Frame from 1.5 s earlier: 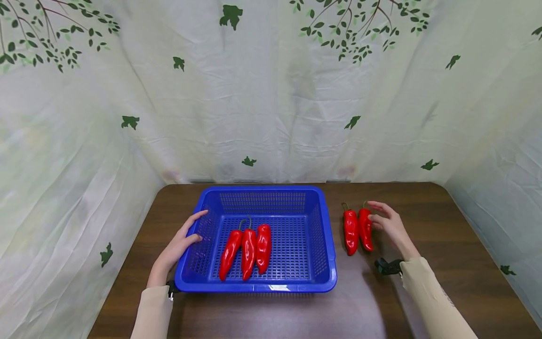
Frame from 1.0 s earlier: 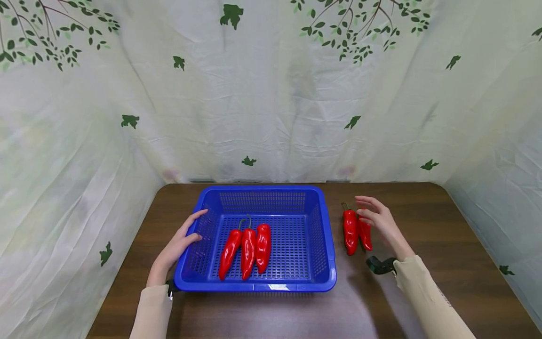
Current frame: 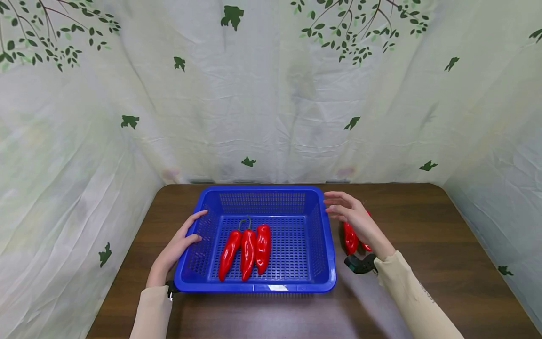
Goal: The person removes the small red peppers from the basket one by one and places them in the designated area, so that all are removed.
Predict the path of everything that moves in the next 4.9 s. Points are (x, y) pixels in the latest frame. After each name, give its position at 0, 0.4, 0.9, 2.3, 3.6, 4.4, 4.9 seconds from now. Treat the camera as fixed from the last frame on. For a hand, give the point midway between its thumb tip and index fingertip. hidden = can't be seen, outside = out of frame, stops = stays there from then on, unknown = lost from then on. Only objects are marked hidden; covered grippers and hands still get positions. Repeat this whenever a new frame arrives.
right hand: (320, 200) (308, 201) (294, 203) (260, 219) (251, 232) (253, 234) (252, 229)

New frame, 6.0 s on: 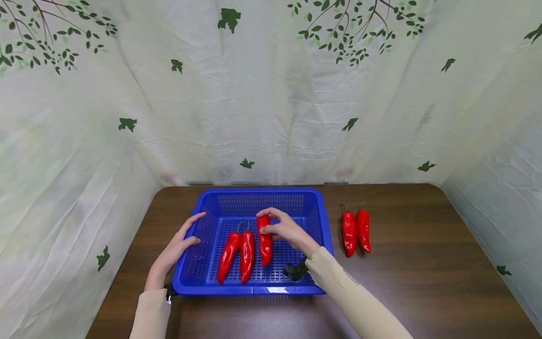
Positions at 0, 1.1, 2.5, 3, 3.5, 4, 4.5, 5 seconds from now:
small red pepper: (265, 238) (276, 232) (303, 225) (315, 223) (328, 221) (341, 222) (353, 221) (366, 225)
right hand: (251, 223) (261, 216) (292, 207) (304, 205) (318, 203) (332, 203) (344, 204) (357, 205)

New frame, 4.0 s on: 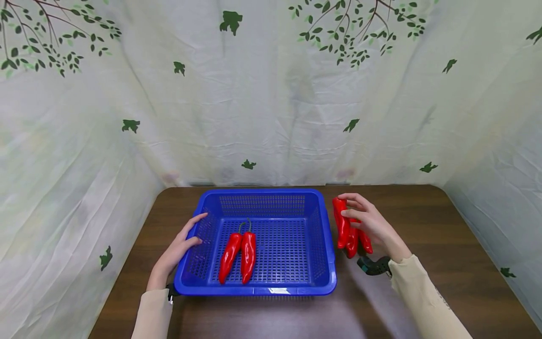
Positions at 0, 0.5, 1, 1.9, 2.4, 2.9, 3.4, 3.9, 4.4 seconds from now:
small red pepper: (342, 222) (355, 222) (367, 226) (379, 229) (378, 231) (373, 232) stops
right hand: (333, 204) (345, 204) (358, 206) (371, 212) (370, 214) (369, 217) (372, 213) (362, 207) (344, 203)

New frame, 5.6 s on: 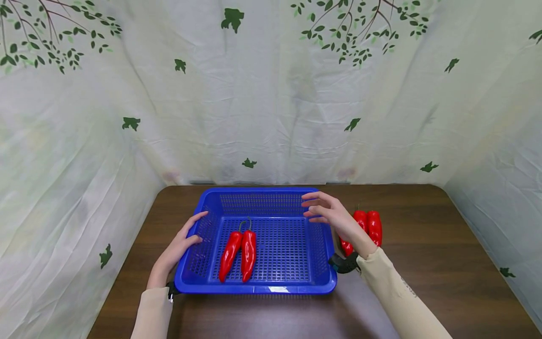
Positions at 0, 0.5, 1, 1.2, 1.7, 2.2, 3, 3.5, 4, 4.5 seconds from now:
right hand: (298, 203) (283, 209) (268, 213) (264, 214) (256, 219) (248, 227) (239, 237) (240, 239) (241, 234) (242, 229)

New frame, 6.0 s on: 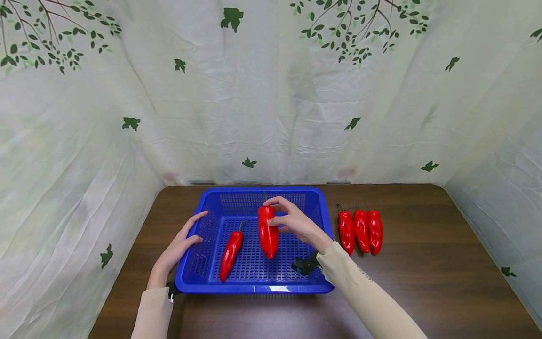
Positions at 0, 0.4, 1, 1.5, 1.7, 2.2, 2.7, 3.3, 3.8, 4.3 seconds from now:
small red pepper: (268, 232) (278, 227) (294, 224) (305, 223) (309, 222) (323, 221) (334, 221) (350, 223) (361, 224) (371, 224)
right hand: (258, 214) (269, 210) (285, 207) (297, 205) (302, 204) (316, 202) (327, 204) (343, 204) (353, 205) (363, 206)

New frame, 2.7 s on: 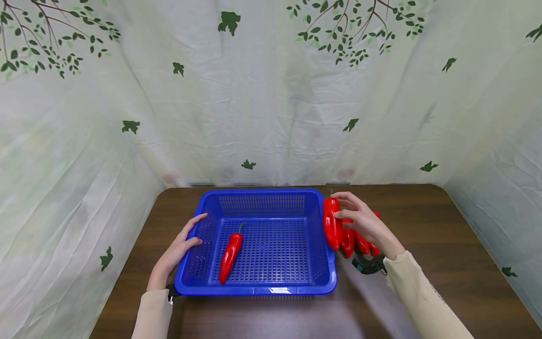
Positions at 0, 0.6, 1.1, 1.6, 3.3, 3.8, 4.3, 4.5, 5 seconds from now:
small red pepper: (333, 222) (348, 223) (360, 225) (370, 224) (392, 232) stops
right hand: (326, 205) (342, 205) (352, 205) (362, 206) (384, 213) (383, 216) (382, 217) (383, 216) (390, 213)

